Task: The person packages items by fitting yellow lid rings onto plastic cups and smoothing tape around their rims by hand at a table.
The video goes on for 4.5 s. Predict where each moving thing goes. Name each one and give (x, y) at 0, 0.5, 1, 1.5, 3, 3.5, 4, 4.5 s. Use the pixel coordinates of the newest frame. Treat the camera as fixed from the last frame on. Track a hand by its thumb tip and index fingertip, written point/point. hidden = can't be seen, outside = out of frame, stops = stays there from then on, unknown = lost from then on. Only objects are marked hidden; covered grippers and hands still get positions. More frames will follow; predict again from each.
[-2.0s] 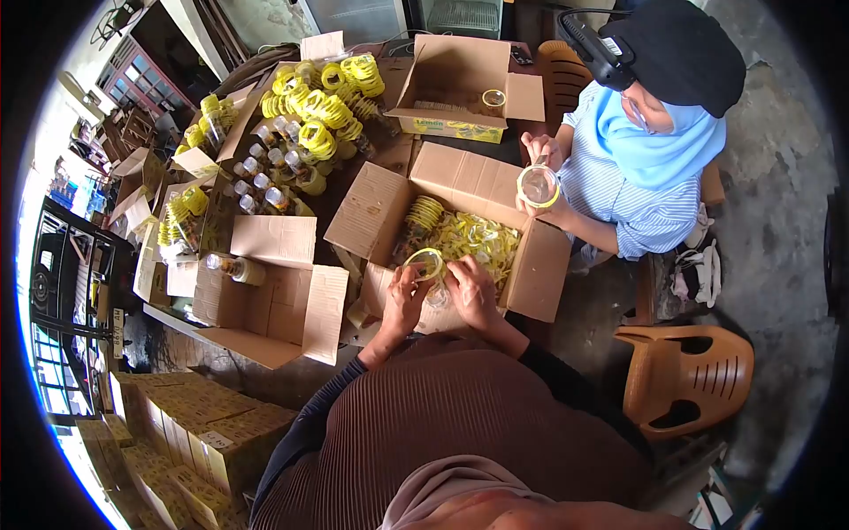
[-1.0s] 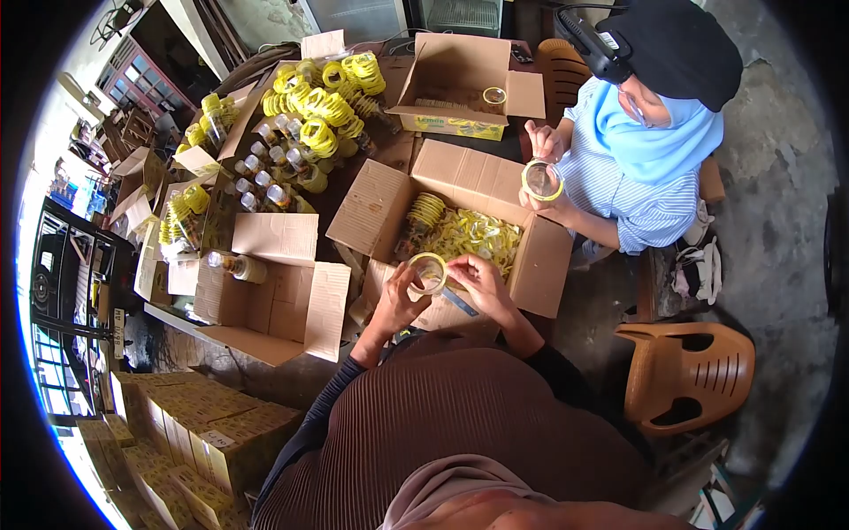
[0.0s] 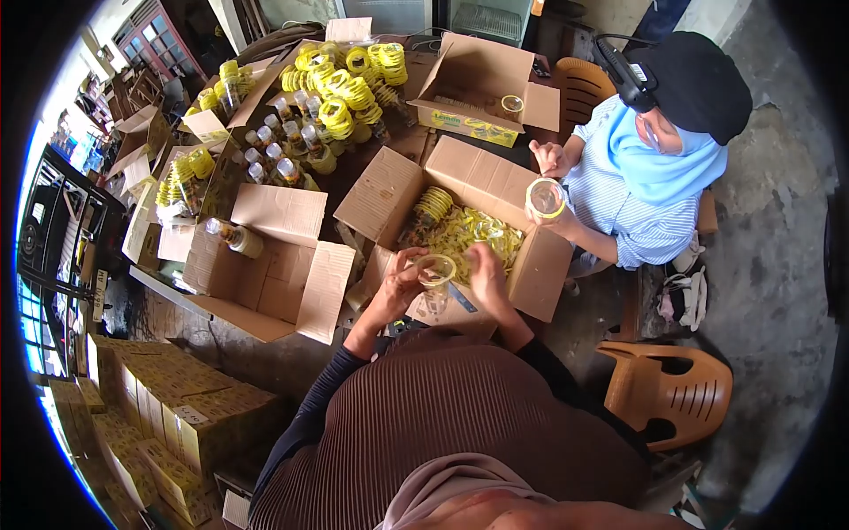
left hand: (428, 284)/(427, 276) (427, 284)/(417, 252) (428, 280)/(429, 264) (406, 251)/(413, 255) unknown
right hand: (469, 249)/(472, 246) (478, 261)/(472, 248) (441, 271)/(442, 252) (454, 292)/(465, 276) (463, 261)/(468, 258) (460, 263)/(465, 261) (466, 265)/(471, 266) (459, 280)/(466, 277)

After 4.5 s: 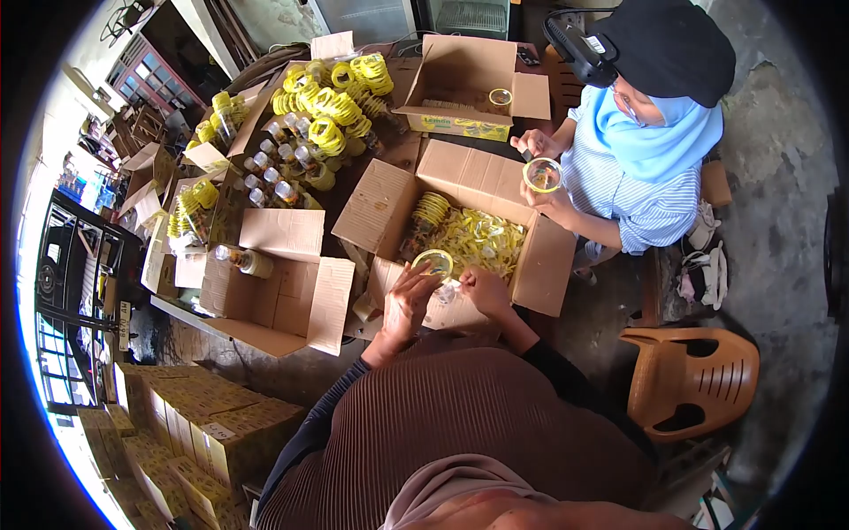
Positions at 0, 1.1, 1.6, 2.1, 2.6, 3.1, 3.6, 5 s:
clear plastic cup with printed label: (438, 276) (439, 268) (435, 276) (429, 284) (424, 281) (405, 269) (405, 277) (424, 273)
small knife: hidden hidden hidden hidden (469, 265) (447, 292) (451, 291) (457, 297)
left hand: (434, 285)/(438, 275) (431, 284)/(441, 279) (430, 286)/(428, 280) (431, 292)/(423, 285) (420, 283)/(413, 278) (401, 272)/(396, 267) (402, 278)/(396, 274) (431, 287)/(417, 260)
right hand: (458, 283)/(465, 279) (460, 265)/(458, 267) (489, 259)/(487, 254) (483, 270)/(485, 271) (479, 265)/(482, 263) (456, 291)/(459, 286) (463, 293)/(467, 290) (462, 276)/(460, 261)

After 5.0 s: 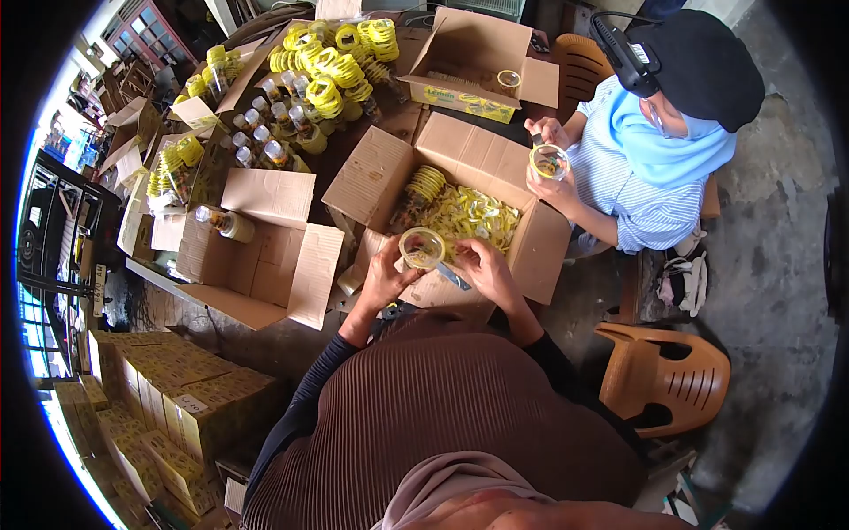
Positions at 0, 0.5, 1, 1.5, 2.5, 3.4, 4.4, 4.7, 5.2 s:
clear plastic cup with printed label: (422, 249) (409, 254) (413, 255) (400, 245) (417, 248) (421, 250) (441, 265) (427, 257) (370, 223)
small knife: (452, 277) (448, 271) (454, 272) (456, 246) (440, 255) (448, 232) (452, 247) (453, 251) (439, 272)
left hand: (428, 265)/(416, 235) (417, 266)/(403, 239) (417, 267)/(405, 241) (423, 257)/(395, 229) (430, 252)/(401, 237) (434, 262)/(412, 236) (437, 264)/(435, 257) (402, 242)/(409, 243) (352, 226)/(369, 214)
right hand: (459, 256)/(459, 240) (460, 278)/(467, 266) (468, 269)/(473, 266) (469, 256)/(471, 249) (446, 254)/(452, 255) (456, 251)/(459, 243) (456, 250)/(458, 244) (465, 259)/(467, 257) (453, 271)/(455, 265)

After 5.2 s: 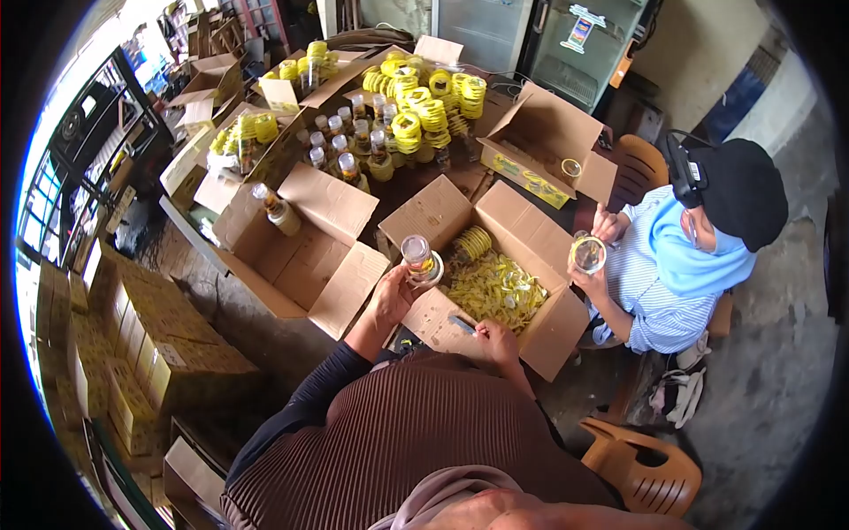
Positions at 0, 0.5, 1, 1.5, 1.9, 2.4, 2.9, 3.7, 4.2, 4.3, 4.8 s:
clear plastic cup with printed label: (421, 261) (406, 257) (360, 270) (312, 287) (266, 271) (242, 188) (272, 183) (268, 189) stops
left hand: (404, 257)/(421, 252) (380, 270)/(395, 269) (335, 288)/(348, 286) (295, 306)/(303, 301) (252, 290)/(261, 281) (234, 203)/(244, 201) (261, 194)/(268, 198) (276, 186)/(268, 172) (286, 170)/(279, 155) (303, 166)/(299, 149) (393, 190)/(398, 178)

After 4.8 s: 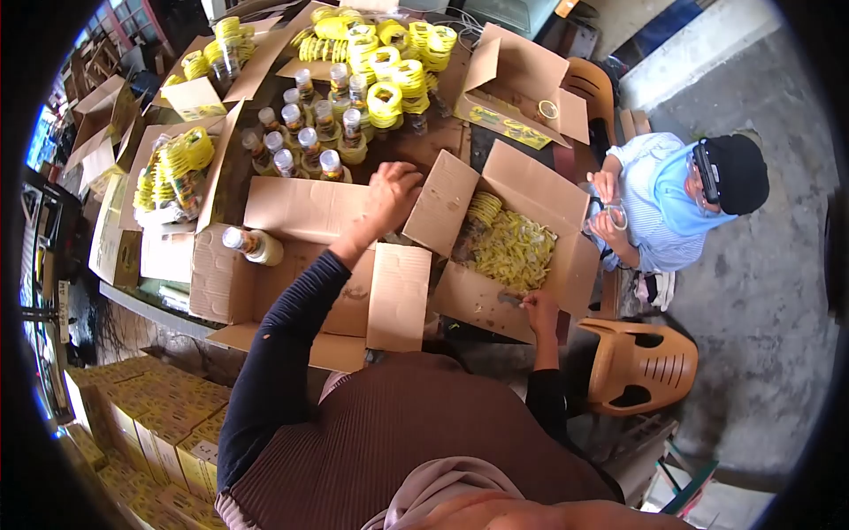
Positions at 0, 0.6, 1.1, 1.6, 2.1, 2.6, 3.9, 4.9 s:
small knife: (511, 299) (531, 300) (557, 295) (581, 291) (593, 298) (589, 299) (600, 299) (583, 318)
stack of yellow-rimmed cups: (483, 213) (483, 213) (481, 215) (481, 214) (488, 223) (495, 233) (498, 227) (518, 248)
left hand: (418, 189)/(419, 173) (472, 240)/(469, 219) (466, 242)/(460, 225) (474, 237)/(462, 215) (482, 242)/(466, 220) (483, 254)/(470, 230) (485, 243)/(471, 225) (502, 269)/(485, 253)
right hand: (522, 302)/(528, 298) (522, 301)/(527, 299) (511, 297)/(511, 298) (551, 299)/(553, 300) (567, 302)/(568, 299) (564, 297)/(568, 293) (568, 293)/(571, 287) (544, 306)/(546, 301)

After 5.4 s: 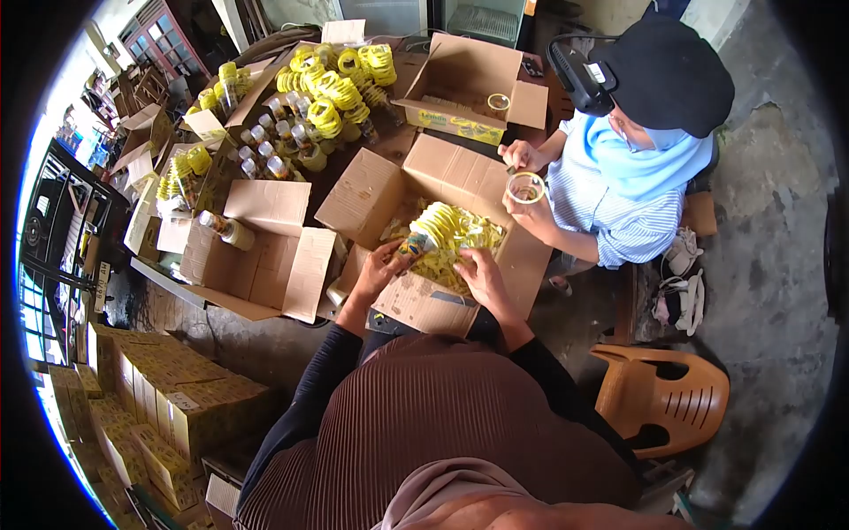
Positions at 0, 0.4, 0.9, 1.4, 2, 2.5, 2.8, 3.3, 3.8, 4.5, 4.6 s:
stack of yellow-rimmed cups: (430, 231) (433, 254) (437, 260) (413, 225) (417, 208) stops
clear plastic cup with yellow rim: hidden hidden hidden (483, 226) (468, 249) (456, 274) (448, 285) (442, 286) (429, 280) (411, 282) (414, 280)
left hand: (406, 253)/(404, 240) (406, 274)/(404, 251) (437, 282)/(438, 233) (413, 242)/(401, 202) (443, 262)/(438, 208) (458, 293)/(456, 253) (453, 303)/(451, 270) (443, 300)/(439, 272) (430, 296)/(420, 262) (407, 300)/(414, 282) (415, 297)/(419, 276)
right hand: (455, 264)/(462, 251) (456, 245)/(460, 241) (445, 264)/(451, 256) (493, 239)/(503, 235) (470, 262)/(480, 251) (460, 267)/(472, 257) (456, 269)/(463, 263) (445, 264)/(452, 268) (438, 254)/(440, 263) (418, 268)/(423, 264) (422, 262)/(425, 260)

